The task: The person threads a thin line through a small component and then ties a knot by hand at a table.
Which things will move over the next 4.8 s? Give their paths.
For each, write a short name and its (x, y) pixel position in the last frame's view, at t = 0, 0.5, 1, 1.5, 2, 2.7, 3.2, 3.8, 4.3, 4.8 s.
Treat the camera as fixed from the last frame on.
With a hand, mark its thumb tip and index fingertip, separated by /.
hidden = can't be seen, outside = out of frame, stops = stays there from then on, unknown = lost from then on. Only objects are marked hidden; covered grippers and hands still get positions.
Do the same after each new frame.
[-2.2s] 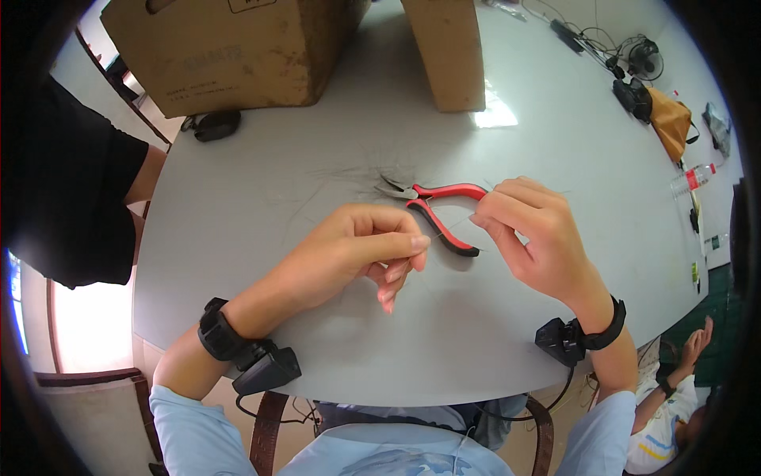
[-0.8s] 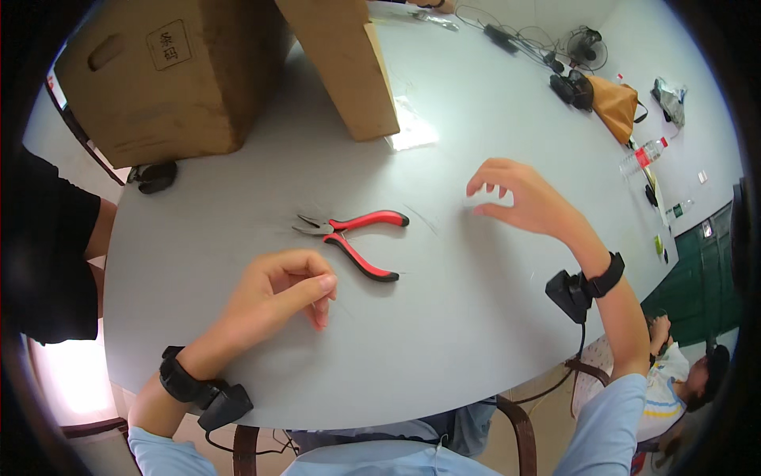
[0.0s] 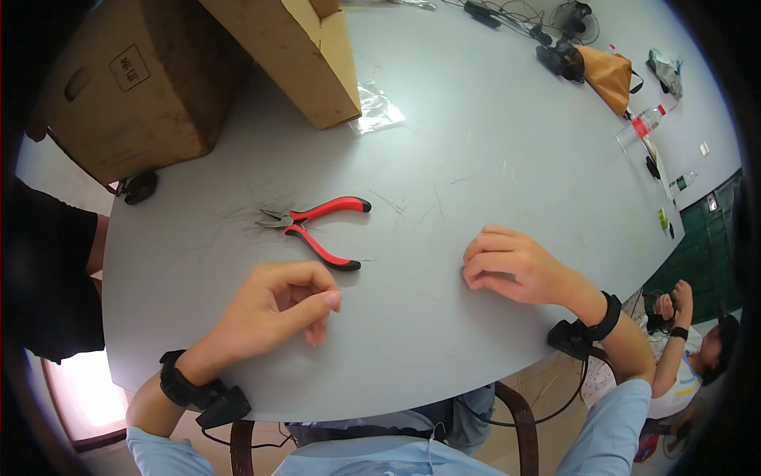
thin clear line: hidden hidden hidden (446, 175) (385, 213) (359, 262) (356, 252) (346, 254) (320, 225) (325, 198)
thin metal needle: (339, 305) (356, 309) (361, 310) (358, 305) hidden hidden hidden hidden hidden hidden
left hand: (334, 297)/(332, 309) (347, 307)/(352, 313) (353, 310)/(358, 318) (349, 304)/(353, 311) (337, 218)/(370, 241) (347, 233)/(370, 241) (324, 216)/(344, 215) (311, 215)/(334, 218) (324, 233)/(344, 239) (341, 248)/(357, 251)
right hand: (478, 283)/(481, 281) (484, 278)/(488, 272) (474, 215)/(477, 201) (453, 174)/(454, 172) (401, 209)/(394, 201) (384, 298)/(383, 294) (398, 292)/(400, 289) (389, 305)/(381, 302) (327, 224)/(319, 216) (336, 188)/(328, 197)

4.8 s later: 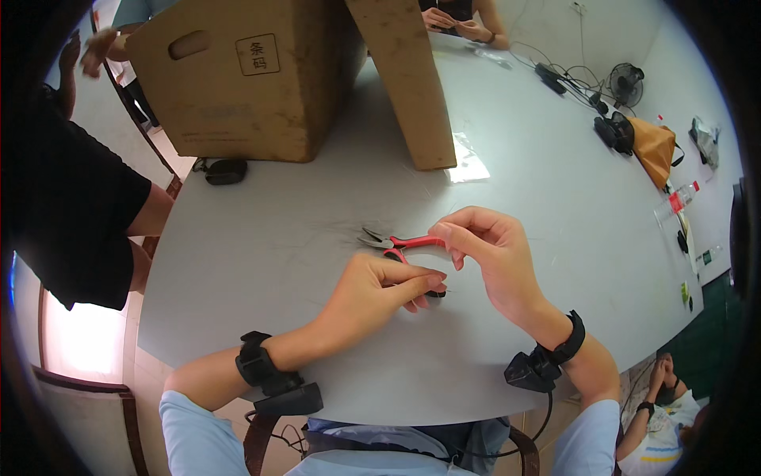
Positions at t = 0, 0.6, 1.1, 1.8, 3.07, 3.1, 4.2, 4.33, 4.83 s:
thin clear line: (433, 234) (436, 287) (432, 298) (439, 268) (430, 262) (428, 262) (432, 259) (448, 248) (526, 191)
left hand: (434, 279)/(442, 283) (431, 269)/(446, 265) (430, 276)/(443, 282) (425, 269)/(434, 279) (425, 274)/(432, 285) (425, 275)/(431, 285) (425, 266)/(434, 281) (421, 261)/(430, 276) (410, 261)/(419, 273)
right hand: (445, 229)/(435, 234) (445, 295)/(441, 297) (439, 321)/(433, 324) (443, 272)/(427, 269) (436, 253)/(428, 259) (436, 252)/(427, 258) (447, 246)/(436, 260) (469, 223)/(458, 239) (546, 173)/(537, 177)

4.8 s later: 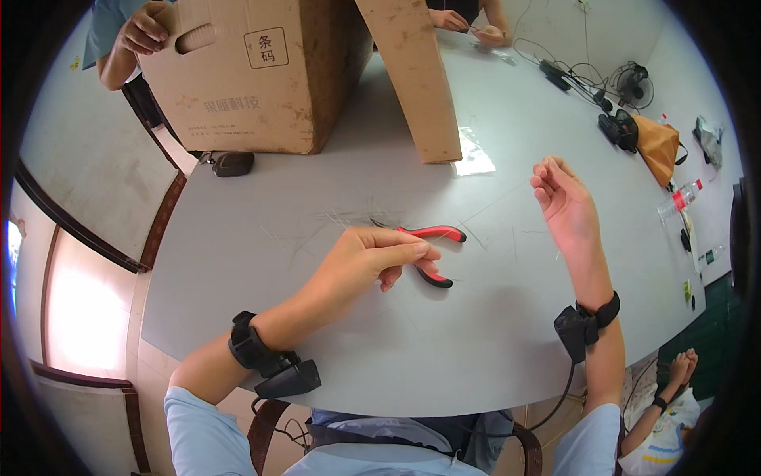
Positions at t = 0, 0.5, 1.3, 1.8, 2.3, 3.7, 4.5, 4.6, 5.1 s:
thin clear line: (535, 178) (541, 189) (465, 272) (480, 252) (476, 249) (447, 273) (447, 274) (446, 275) (436, 281)
thin metal needle: (455, 273) (455, 273) (463, 275) (467, 276) (472, 246) (445, 263) (444, 263) (444, 262) (438, 264)
left hand: (423, 245)/(431, 258) (424, 252)/(426, 266) (454, 280)/(453, 284) (448, 279)/(451, 271) (460, 246)/(460, 247) (432, 264)/(440, 270) (430, 265)/(435, 274) (429, 265)/(436, 274) (425, 264)/(431, 269)
right hand: (554, 162)/(546, 165) (559, 176)/(550, 179) (477, 280)/(475, 275) (498, 256)/(493, 260) (489, 249)/(484, 254) (461, 276)/(457, 282) (460, 277)/(455, 283) (459, 278)/(455, 284) (453, 286)/(445, 289)

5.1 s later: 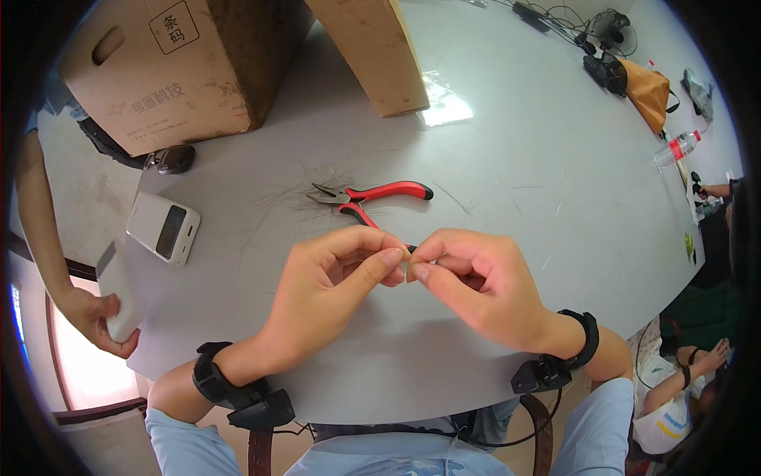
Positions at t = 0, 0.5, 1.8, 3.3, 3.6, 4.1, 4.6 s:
thin clear line: (408, 271) (419, 261) (421, 266) (420, 271) stops
thin metal needle: (404, 258) (412, 259) (415, 265) stops
left hand: (391, 254)/(401, 256) (396, 258)/(404, 255) (401, 272)/(405, 259) (398, 274)/(400, 260) stops
right hand: (429, 276)/(421, 280) (437, 266)/(434, 272) (438, 270)/(430, 275) (439, 275)/(428, 279) (439, 273)/(427, 276) (444, 270)/(434, 271) (446, 271)/(434, 275)

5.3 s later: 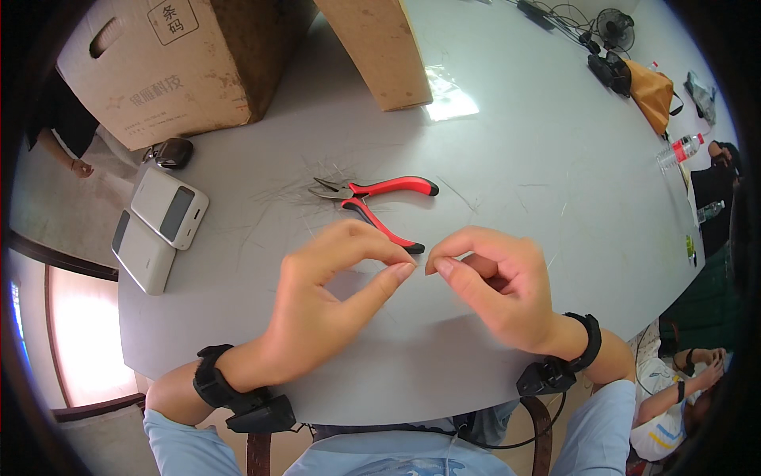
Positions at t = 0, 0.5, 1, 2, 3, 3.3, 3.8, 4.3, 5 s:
thin clear line: (427, 265) (423, 265) (419, 274) (411, 273) (430, 275) (428, 279) (430, 280) (426, 282) (421, 284)
thin metal needle: (415, 265) (411, 260) (409, 256) (406, 271) (422, 278) (420, 284) (420, 288) stops
left hand: (397, 277)/(402, 266) (399, 265)/(406, 262) (398, 263)/(401, 260) (397, 275)/(394, 269) (407, 280)/(411, 277) (407, 284)/(414, 284) (405, 289)/(411, 291) (407, 291)/(410, 294) (404, 298)/(405, 293)
right hand: (445, 272)/(436, 274) (443, 268)/(435, 271) (438, 279)/(433, 280) (429, 279)/(419, 280) (444, 274)/(437, 279) (441, 279)/(440, 284) (440, 282)/(439, 288) unknown

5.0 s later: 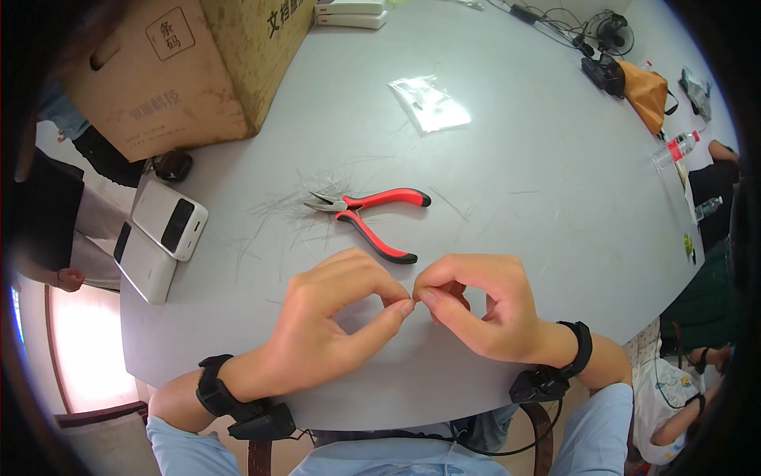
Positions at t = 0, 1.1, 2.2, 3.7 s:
thin clear line: (415, 294) (422, 286) (599, 157) (548, 206)
left hand: (399, 308)/(399, 303) (390, 304)/(396, 301) (438, 273)/(438, 266) (467, 224)/(470, 218)
right hand: (431, 296)/(427, 294) (439, 284)/(429, 286) (613, 152)/(600, 159) (558, 201)/(555, 215)

